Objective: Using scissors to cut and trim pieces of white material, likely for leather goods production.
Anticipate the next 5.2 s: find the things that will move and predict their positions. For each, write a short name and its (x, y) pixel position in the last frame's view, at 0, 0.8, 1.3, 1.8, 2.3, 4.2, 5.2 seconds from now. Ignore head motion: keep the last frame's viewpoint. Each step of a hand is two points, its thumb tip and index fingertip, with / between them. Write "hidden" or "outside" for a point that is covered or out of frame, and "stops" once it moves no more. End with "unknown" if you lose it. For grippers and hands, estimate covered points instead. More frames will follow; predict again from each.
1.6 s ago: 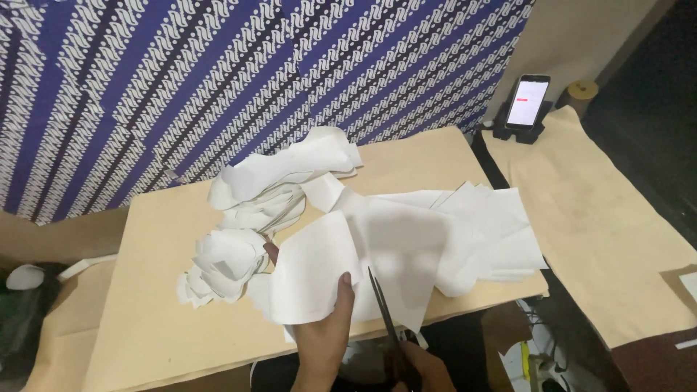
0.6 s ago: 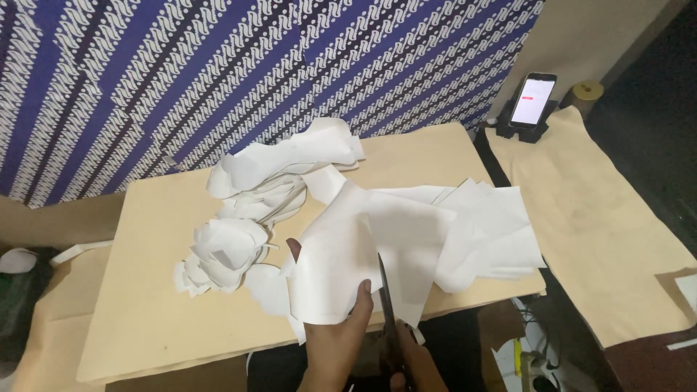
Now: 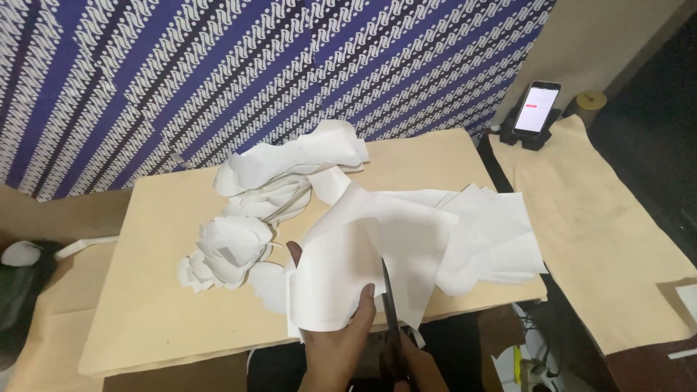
large black scissors: (393, 326) (393, 322) (391, 323) (393, 319) (391, 315) (410, 332) (467, 274)
long white material piece: (335, 277) (340, 273) (341, 277) (345, 281) (343, 278) (332, 241) (375, 309)
left hand: (369, 286)/(284, 247) (372, 283)/(288, 241) (370, 284)/(299, 245) (373, 287)/(304, 247) (371, 284)/(304, 244) (334, 220)/(331, 213) (360, 283)/(366, 277)
right hand: (395, 349)/(396, 333) (390, 364)/(385, 328) (393, 354)/(389, 341) (388, 356)/(382, 329) (389, 358)/(382, 331) (397, 363)/(402, 373) (414, 295)/(427, 303)

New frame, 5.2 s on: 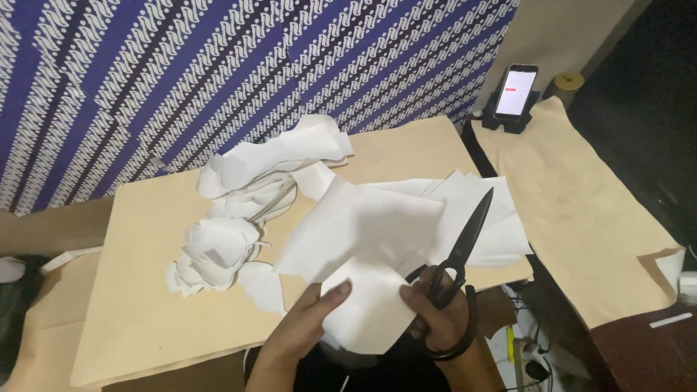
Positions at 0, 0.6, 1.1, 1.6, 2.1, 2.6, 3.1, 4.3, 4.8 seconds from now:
large black scissors: (454, 265) (454, 292) (505, 274) (435, 277) (448, 266) (392, 321) (392, 311) stops
long white material piece: (366, 305) (361, 315) (393, 267) (357, 284) (361, 250) (329, 241) (345, 250) stops
left hand: (348, 281)/(356, 274) (377, 278)/(380, 277) (361, 356)/(385, 331) (358, 256)/(337, 254) (370, 276)/(297, 221) (345, 263)/(325, 222) (359, 277)/(333, 227) (363, 280)/(337, 227) (362, 283)/(334, 229)
right hand: (403, 288)/(418, 295) (390, 301)/(412, 313) (438, 257)/(452, 275) (396, 309)/(406, 302) (388, 279)/(403, 294) (385, 344)/(377, 346) (384, 336)/(380, 319) (388, 341)/(391, 319) unknown

